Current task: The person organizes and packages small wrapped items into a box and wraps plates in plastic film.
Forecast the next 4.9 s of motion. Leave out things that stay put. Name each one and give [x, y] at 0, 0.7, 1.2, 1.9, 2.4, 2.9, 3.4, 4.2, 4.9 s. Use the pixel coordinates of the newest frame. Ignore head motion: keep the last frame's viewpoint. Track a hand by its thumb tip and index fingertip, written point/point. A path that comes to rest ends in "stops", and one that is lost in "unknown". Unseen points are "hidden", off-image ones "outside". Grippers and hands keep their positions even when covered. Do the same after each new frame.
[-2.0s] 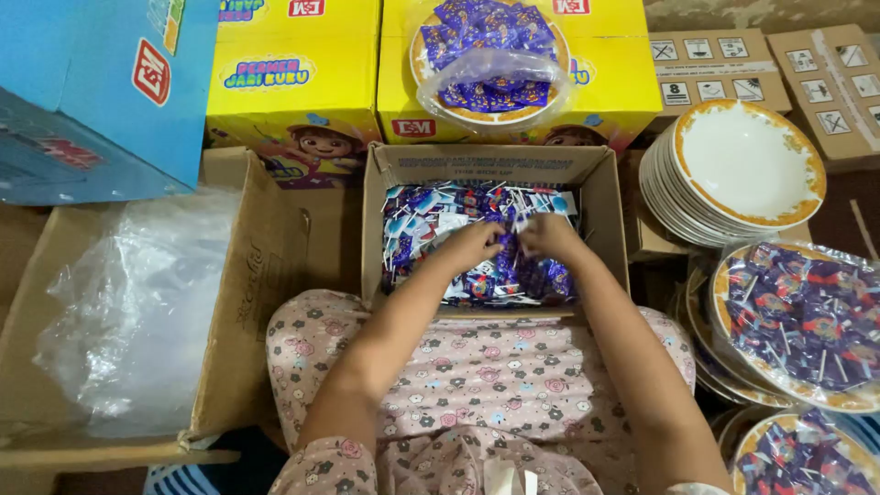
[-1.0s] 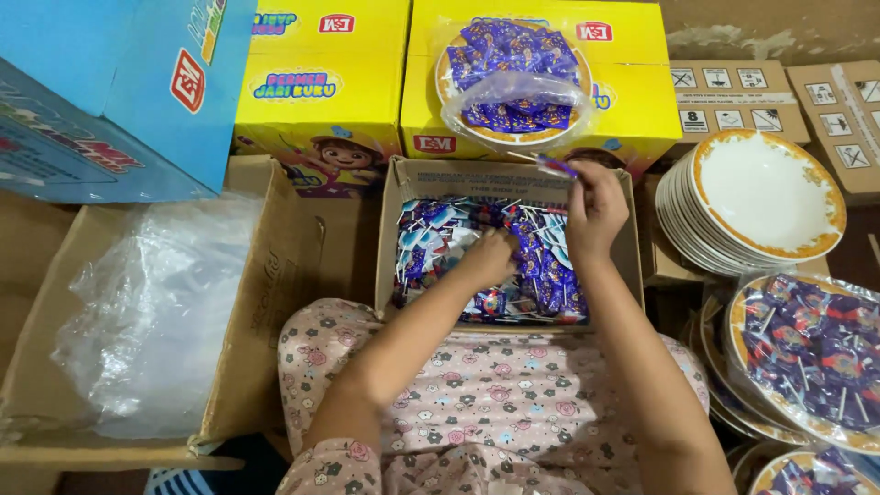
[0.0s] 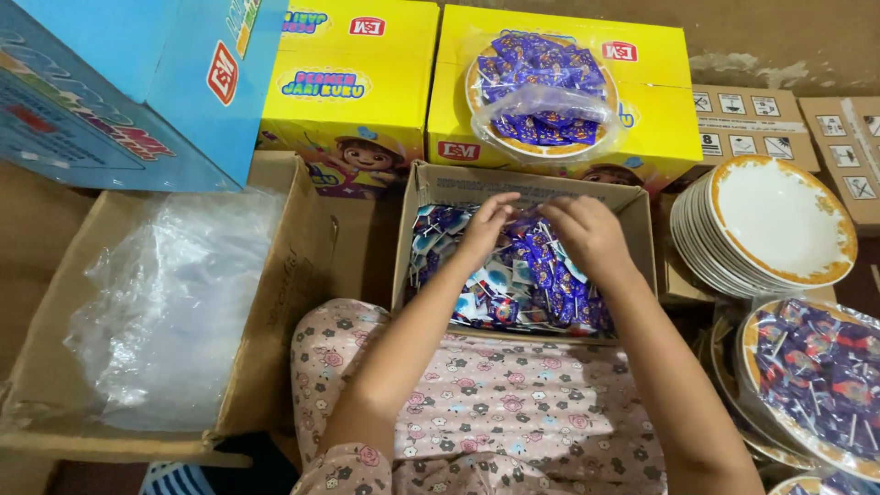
clear plastic bag: [545, 104] [545, 104] [545, 104] [540, 107] [542, 105] [539, 115] [549, 127] [552, 123] [562, 129]
purple wrapped lollipop: [531, 212] [565, 139] hidden hidden hidden hidden hidden hidden hidden
left hand: [506, 209]/[515, 196] [489, 215]/[493, 206] [470, 157]/[464, 131] [493, 176]/[484, 170] [487, 184]/[480, 172] [489, 221]/[481, 228] [533, 274]/[528, 247] [555, 168]/[548, 161] [564, 162]/[545, 163]
right hand: [552, 216]/[542, 210] [571, 152]/[557, 140] [574, 176]/[565, 159] [533, 151]/[535, 150] [535, 140]/[529, 137] [535, 142]/[526, 135] [604, 159]/[620, 120] [611, 168]/[613, 158] [614, 176]/[619, 167]

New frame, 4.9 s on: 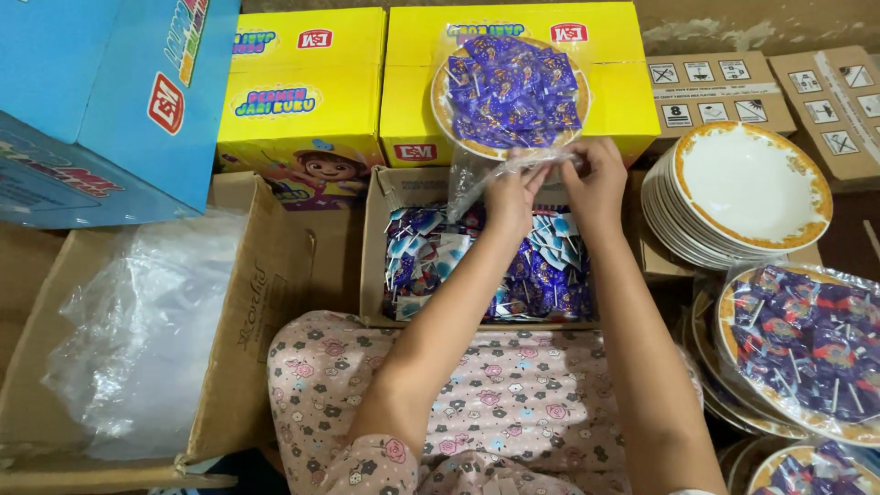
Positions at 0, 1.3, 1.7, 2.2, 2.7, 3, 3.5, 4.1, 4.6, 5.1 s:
gold-rimmed plate of purple lollipops: [510, 98] [510, 98] [510, 98] [510, 98] [510, 98] [510, 98] [510, 98] [510, 98] [498, 89] [516, 128]
clear plastic bag: [509, 121] [498, 114] [499, 113] [500, 115] [496, 119] [495, 122] [494, 131] [490, 137] [496, 119] [516, 138]
left hand: [517, 153]/[502, 155] [498, 133]/[484, 139] [494, 129]/[494, 130] [440, 216]/[441, 207] [429, 207]/[421, 202] [426, 219]/[420, 216] [415, 231]/[412, 202] [422, 237]/[413, 230] [443, 114]/[446, 125] [462, 162]/[470, 171]
right hand: [565, 162]/[567, 153] [549, 209]/[559, 209] [543, 223]/[553, 238] [565, 218]/[571, 215] [573, 221]/[581, 219] [565, 228]/[570, 226] [557, 230]/[549, 226] [574, 235]/[583, 213] [542, 111]/[561, 123] [544, 168]/[563, 154]

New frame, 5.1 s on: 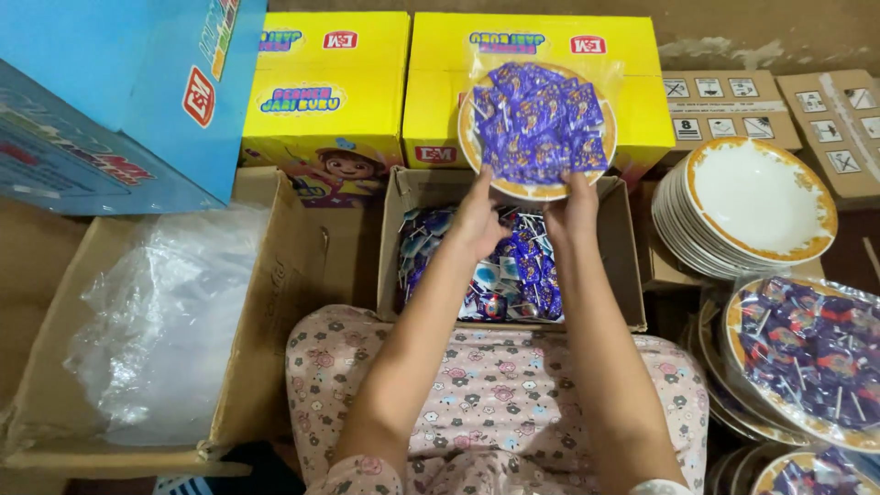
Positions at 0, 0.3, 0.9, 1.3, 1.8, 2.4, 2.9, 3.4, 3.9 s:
gold-rimmed plate of purple lollipops: [538, 132] [556, 213] [546, 250] [370, 143] [318, 86] [327, 84] stops
clear plastic bag: [538, 142] [558, 212] [549, 246] [370, 138] [320, 81] [331, 81] stops
empty white gold-rimmed plate: [760, 199] [760, 199] [760, 199] [760, 199] [760, 199] [760, 199] [727, 194] [736, 202] [508, 237]
left hand: [487, 162]/[491, 171] [486, 225]/[515, 224] [472, 256]/[480, 245] [306, 157]/[313, 146] [262, 107]/[234, 103] [414, 153]/[387, 125] [685, 187]/[630, 166] [677, 210]/[653, 165] [470, 248]/[449, 225]
right hand: [561, 172]/[580, 159] [574, 262]/[609, 244] [567, 307]/[584, 285] [434, 151]/[421, 147] [362, 99]/[384, 93] [630, 160]/[644, 148] [742, 234]/[807, 228] [778, 247]/[819, 240] [551, 257]/[559, 241]

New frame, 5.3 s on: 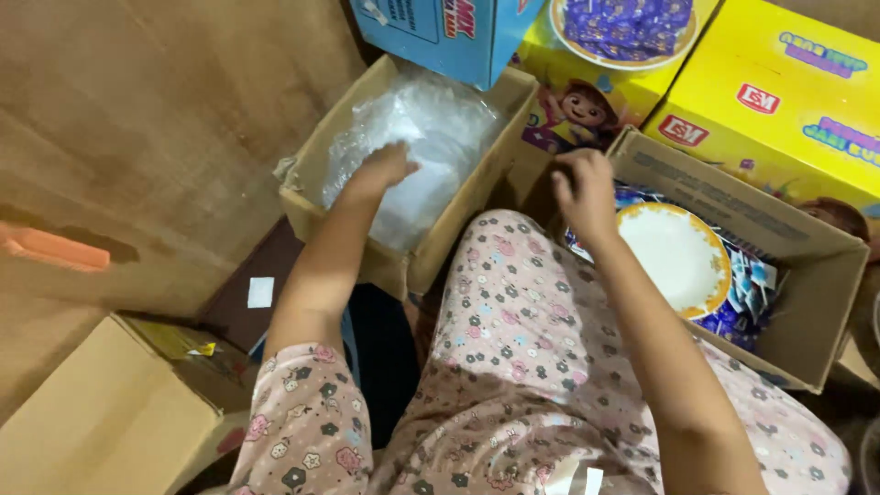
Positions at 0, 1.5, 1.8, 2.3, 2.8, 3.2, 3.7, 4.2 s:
clear plastic bag: [417, 151] [548, 122] [545, 126] [543, 116] [529, 139] [860, 100] [803, 119] [737, 146]
left hand: [419, 165]/[405, 151] [433, 203]/[448, 186] [445, 208]/[458, 190] [441, 190]/[440, 180] [433, 186]/[436, 180] [636, 89]/[681, 57] [692, 176]/[686, 167] [642, 180]/[658, 166]
right hand: [557, 175]/[557, 160] [557, 164]/[607, 115] [567, 176]/[607, 118] [502, 233]/[495, 202] [577, 204]/[586, 198] outside [781, 233]/outside [699, 246]/[707, 248]

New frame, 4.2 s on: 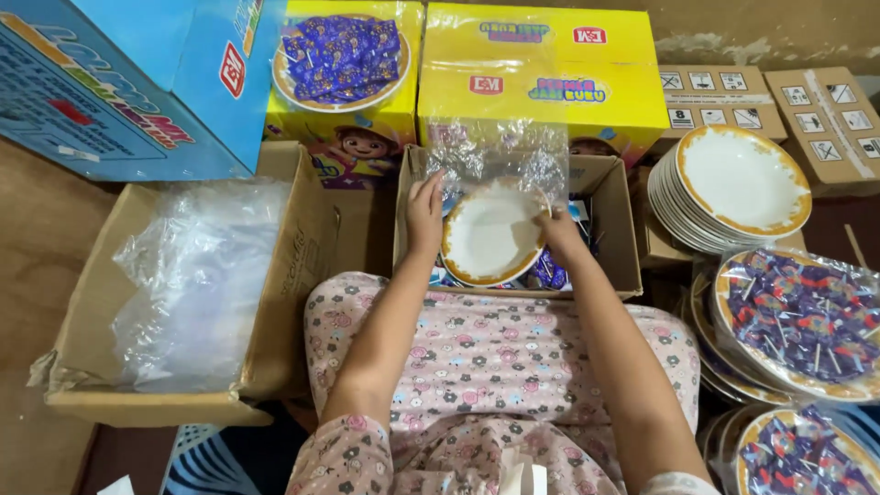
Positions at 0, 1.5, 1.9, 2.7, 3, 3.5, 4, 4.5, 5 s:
empty white gold-rimmed plate: [494, 234] [523, 271] [516, 282] [522, 201] [520, 218] [535, 173] [514, 92] stops
clear plastic bag: [498, 124] [501, 135] [499, 135] [509, 98] [501, 105] [511, 118] [517, 88] [502, 90] [509, 98]
left hand: [437, 188]/[443, 171] [443, 193]/[445, 175] [442, 193]/[447, 177] [458, 195]/[453, 176] [443, 188]/[443, 181] [462, 202]/[460, 198] [470, 169]/[467, 165] [461, 138]/[465, 138] [477, 153]/[444, 134]
right hand: [521, 212]/[530, 209] [567, 231]/[573, 190] [558, 237]/[563, 199] [583, 194]/[597, 180] [579, 202]/[586, 172] [594, 183]/[610, 166] [552, 143]/[581, 144] [581, 140]/[582, 140] [548, 159]/[591, 145]

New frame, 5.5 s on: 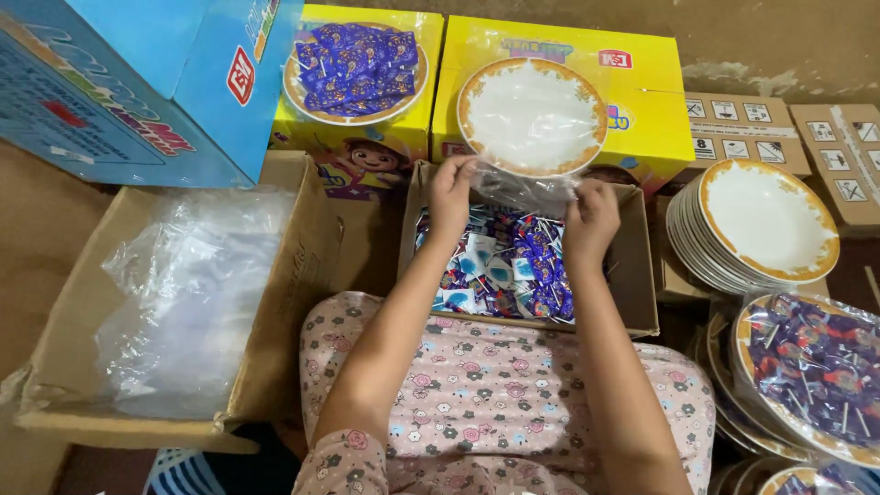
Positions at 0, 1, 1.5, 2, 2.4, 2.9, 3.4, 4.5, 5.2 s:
empty white gold-rimmed plate: [531, 117] [527, 124] [522, 130] [525, 131] [525, 140] [511, 159] [523, 161] [530, 113] [526, 112]
clear plastic bag: [531, 124] [527, 131] [522, 139] [525, 133] [525, 139] [511, 159] [528, 156] [532, 114] [526, 116]
left hand: [475, 162]/[479, 161] [469, 180]/[463, 158] [457, 163]/[447, 150] [459, 157]/[440, 142] [478, 179]/[460, 163] [419, 148]/[413, 149] [425, 144]/[425, 144] [521, 139]/[546, 100] [482, 272]/[483, 246]
right hand: [570, 197]/[570, 191] [586, 193]/[597, 179] [590, 188]/[599, 174] [590, 186]/[616, 165] [592, 181]/[599, 170] [662, 177]/[656, 171] [595, 169]/[623, 155] [602, 201]/[611, 188] [544, 259]/[539, 258]

